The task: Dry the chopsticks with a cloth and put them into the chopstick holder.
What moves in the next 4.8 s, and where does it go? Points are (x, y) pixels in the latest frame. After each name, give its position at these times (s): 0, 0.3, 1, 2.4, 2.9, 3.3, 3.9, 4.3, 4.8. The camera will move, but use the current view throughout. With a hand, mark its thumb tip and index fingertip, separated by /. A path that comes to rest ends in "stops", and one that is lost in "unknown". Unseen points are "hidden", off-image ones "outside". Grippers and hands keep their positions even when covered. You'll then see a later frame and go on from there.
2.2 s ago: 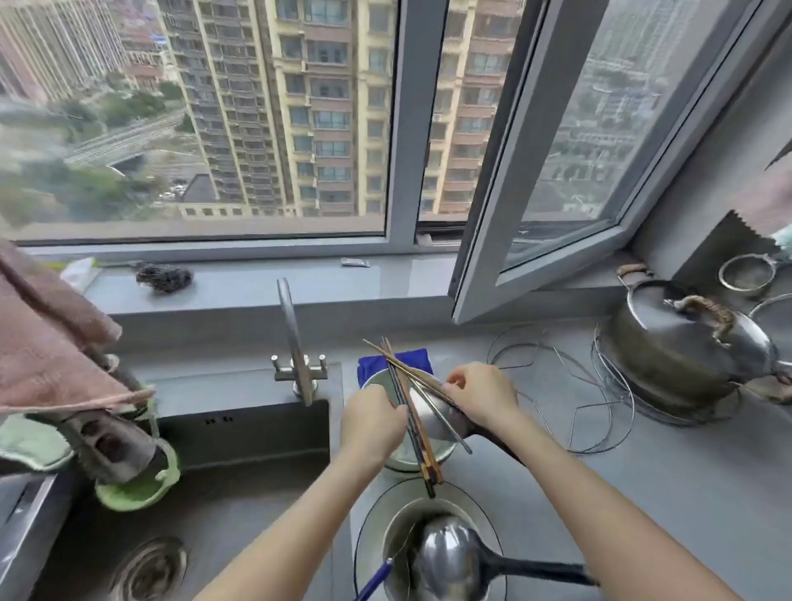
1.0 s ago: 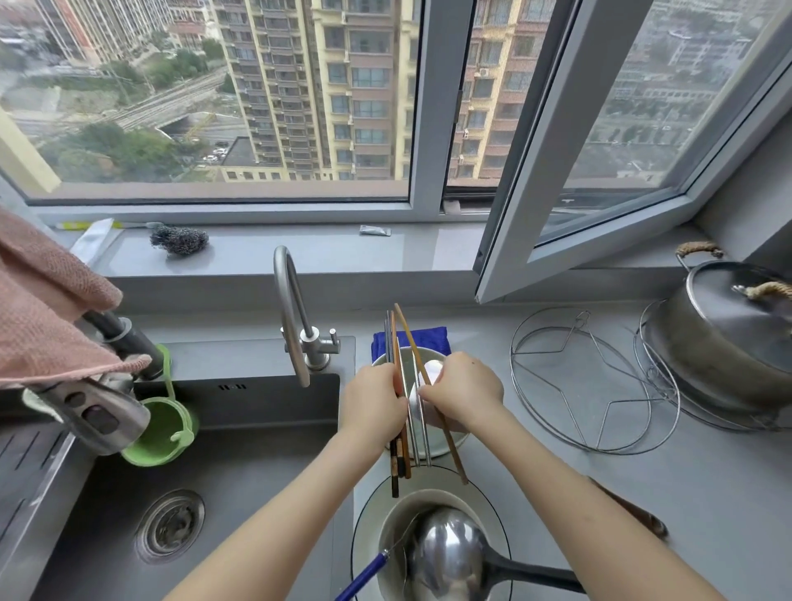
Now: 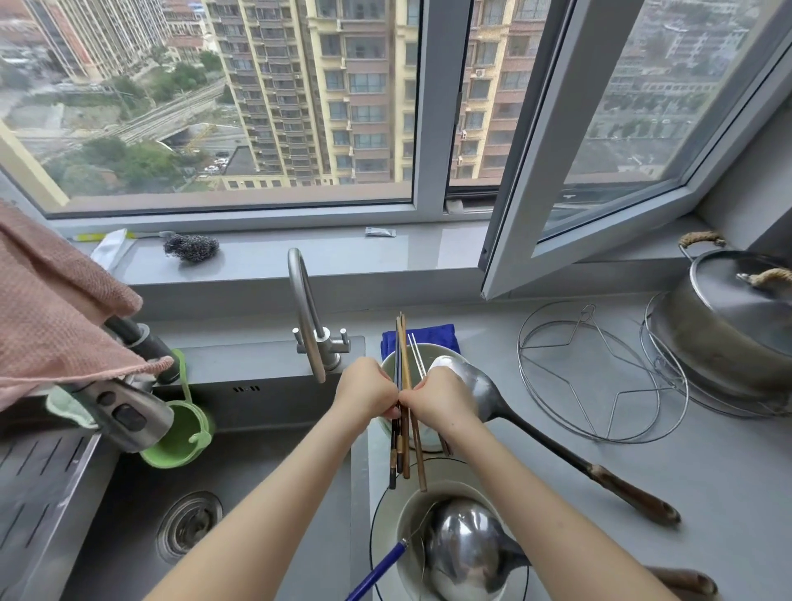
pair of wooden chopsticks: (410, 399) (420, 380) outside outside outside outside outside outside outside
dusty pink drying cloth: (59, 304) (59, 304) (59, 304) outside outside (15, 504) outside outside outside
left hand: (390, 401)/(395, 401) (415, 370)/(415, 389) outside/(31, 317) outside outside outside outside outside outside
right hand: (405, 393)/(418, 400) (413, 372)/(411, 390) (129, 241)/(130, 265) outside outside outside outside outside outside

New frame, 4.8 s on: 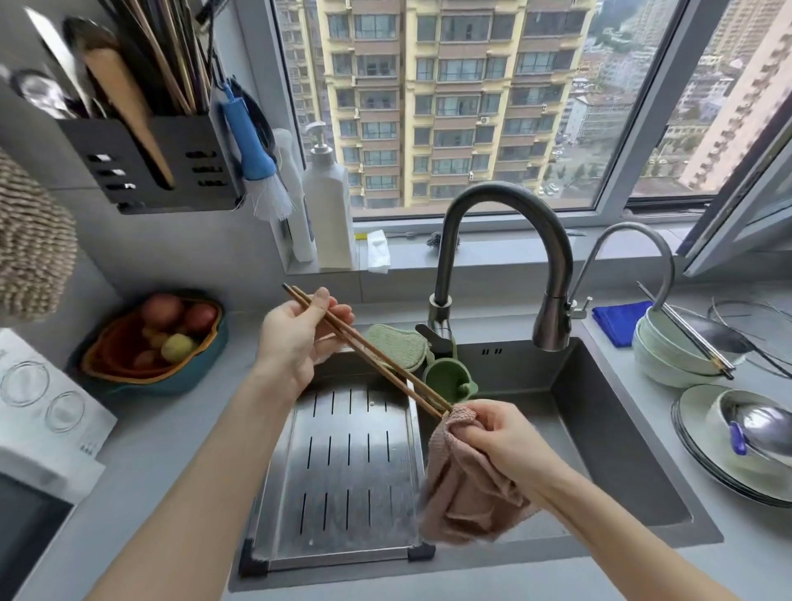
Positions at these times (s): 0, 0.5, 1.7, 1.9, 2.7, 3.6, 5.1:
pair of wooden chopsticks: (371, 356) (375, 355) outside outside (119, 49) hidden hidden
pair of black chopsticks: (695, 338) (695, 338) (695, 338) (695, 338) (695, 338) (700, 332) (653, 371)
dusty pink drying cloth: (468, 483) (427, 366) (248, 223) (265, 229) (400, 313) outside (700, 319)
left hand: (329, 292)/(335, 306) (355, 306)/(362, 322) outside outside (309, 148)/(303, 131) (709, 333)/(710, 336) (683, 377)/(677, 386)
right hand: (453, 429)/(447, 437) (396, 367)/(387, 366) (220, 151)/(227, 156) (240, 158)/(246, 163) (398, 263)/(397, 238) outside (738, 283)/(774, 280)

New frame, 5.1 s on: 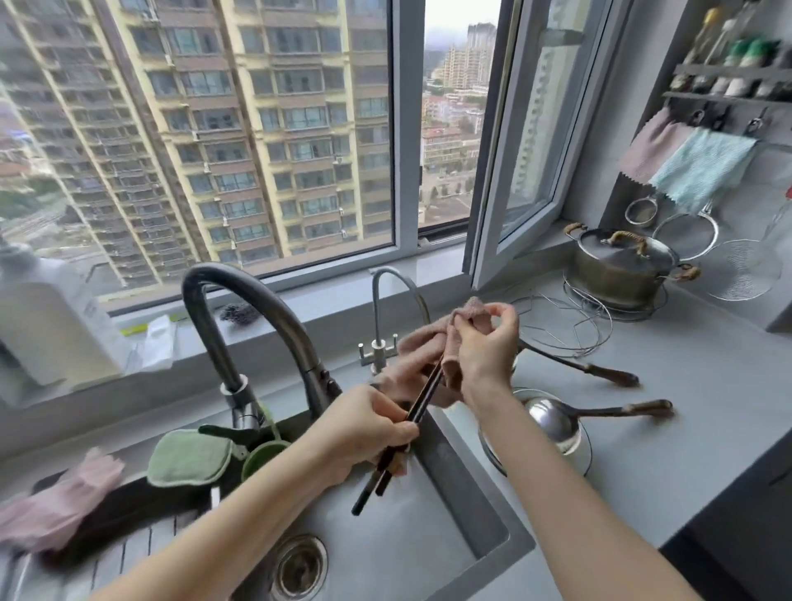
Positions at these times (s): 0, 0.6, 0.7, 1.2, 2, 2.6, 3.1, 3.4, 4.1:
pair of black chopsticks: (408, 421) (362, 408) (360, 422) (189, 416) outside outside outside outside outside
dusty pink drying cloth: (436, 357) (329, 392) (338, 428) (243, 528) outside outside outside outside outside
left hand: (416, 431)/(417, 439) (352, 440)/(345, 478) (311, 392)/(302, 432) (105, 315)/(113, 328) outside unknown
right hand: (459, 313)/(481, 306) (347, 375)/(363, 358) (342, 390)/(350, 375) (230, 468)/(237, 446) outside outside outside outside outside

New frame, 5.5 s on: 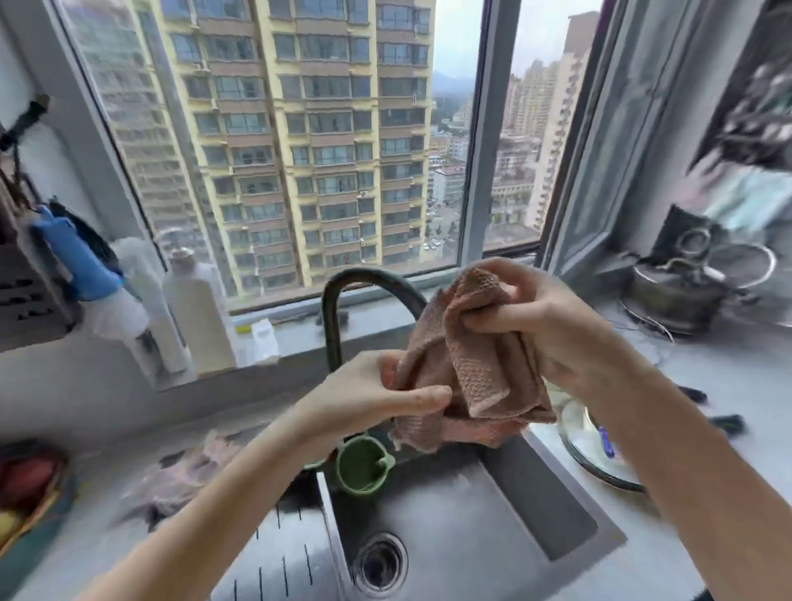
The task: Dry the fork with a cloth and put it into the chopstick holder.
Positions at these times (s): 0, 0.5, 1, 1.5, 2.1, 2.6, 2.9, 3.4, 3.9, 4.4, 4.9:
pair of metal chopsticks: (553, 353) (553, 353) (560, 343) (551, 345) (529, 328) (473, 327) (439, 383) (267, 396) (162, 373) outside outside
dusty pink drying cloth: (470, 362) (606, 406) (678, 356) (649, 359) (523, 327) (472, 344) (435, 377) (278, 424) (214, 426) (193, 355) (127, 301)
left hand: (456, 398)/(445, 385) (590, 372)/(607, 408) (573, 353)/(555, 363) (551, 345)/(551, 359) (528, 337)/(524, 366) (481, 350)/(477, 393) (398, 323)/(384, 354) (214, 333)/(230, 340) (153, 353)/(176, 358) outside outside
right hand: (459, 343)/(453, 288) (582, 406)/(592, 366) (671, 335)/(673, 323) (655, 334)/(650, 330) (524, 308)/(537, 305) (466, 326)/(470, 317) (417, 361)/(412, 334) (252, 403)/(235, 393) (180, 419)/(174, 401) (169, 355)/(158, 325) (97, 299)/(88, 271)

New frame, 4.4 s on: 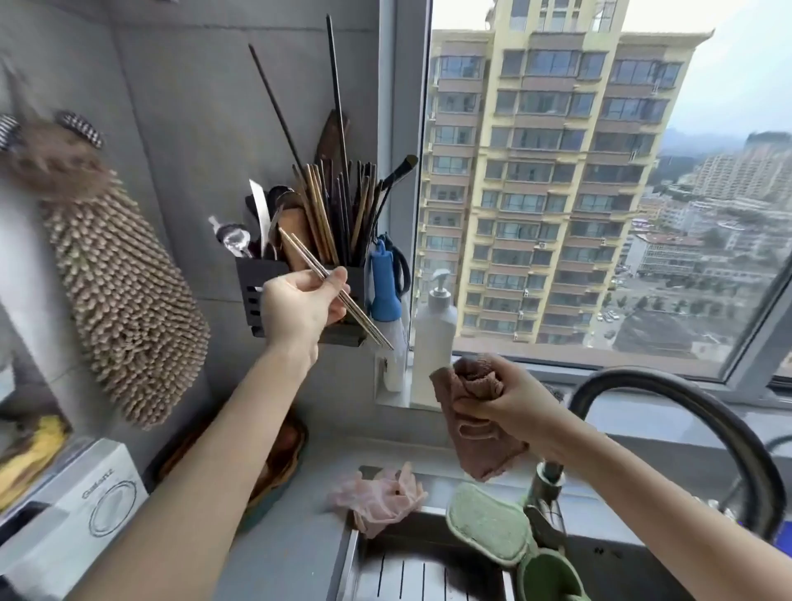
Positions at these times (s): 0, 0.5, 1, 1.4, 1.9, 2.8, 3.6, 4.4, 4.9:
pair of metal chopsticks: (337, 289) (324, 179) (336, 213) (340, 238) stops
dusty pink drying cloth: (476, 419) (442, 349) (454, 361) (483, 367) outside outside outside outside outside
blue-handled fork: hidden hidden hidden hidden hidden outside outside outside (680, 563)
left hand: (343, 270)/(343, 279) (333, 168)/(330, 172) (356, 242)/(343, 228) (342, 241)/(350, 208) (746, 373)/(755, 337) outside outside outside (650, 590)/outside
right hand: (455, 410)/(452, 376) (422, 340)/(420, 313) (434, 352)/(432, 323) (460, 357)/(459, 322) outside outside outside outside outside

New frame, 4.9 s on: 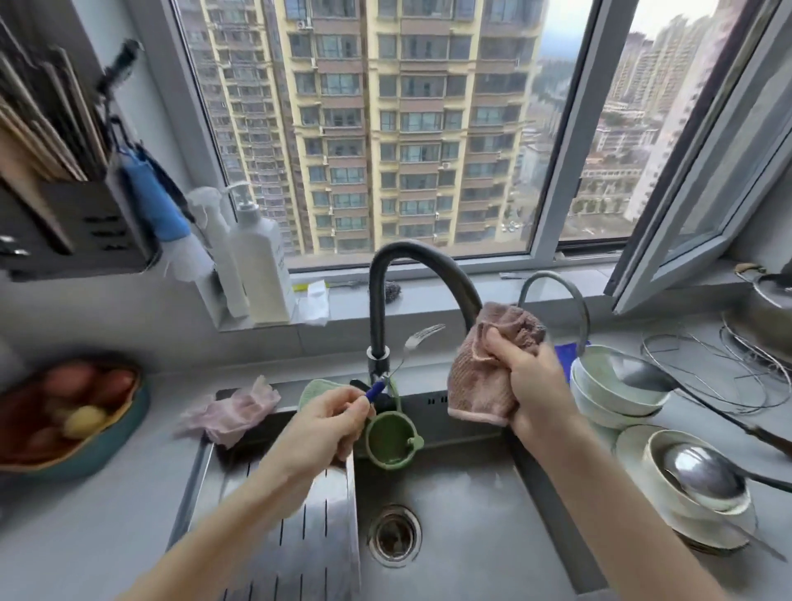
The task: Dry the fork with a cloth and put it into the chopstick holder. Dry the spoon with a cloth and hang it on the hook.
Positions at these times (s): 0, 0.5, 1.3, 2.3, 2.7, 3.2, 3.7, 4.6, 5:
dusty pink drying cloth: (493, 363) (243, 361) (143, 273) (128, 256) (186, 269) (660, 369) outside (682, 456) (651, 444)
blue-handled fork: (389, 374) (221, 357) outside outside outside hidden hidden hidden hidden
small metal spoon: (736, 527) (736, 527) (736, 527) (736, 527) (736, 527) (736, 527) (736, 527) (667, 478) (579, 451)
left hand: (365, 399)/(376, 420) (179, 327)/(163, 374) outside outside outside (535, 273)/(538, 274) (706, 490)/(710, 504) (664, 470)/(683, 488) (575, 453)/(590, 468)
right hand: (484, 334)/(492, 323) (203, 361)/(219, 331) (116, 290)/(103, 253) (95, 269)/(83, 225) (145, 276)/(155, 226) (656, 308)/(645, 295) outside (664, 428)/(689, 425) (669, 406)/(664, 405)

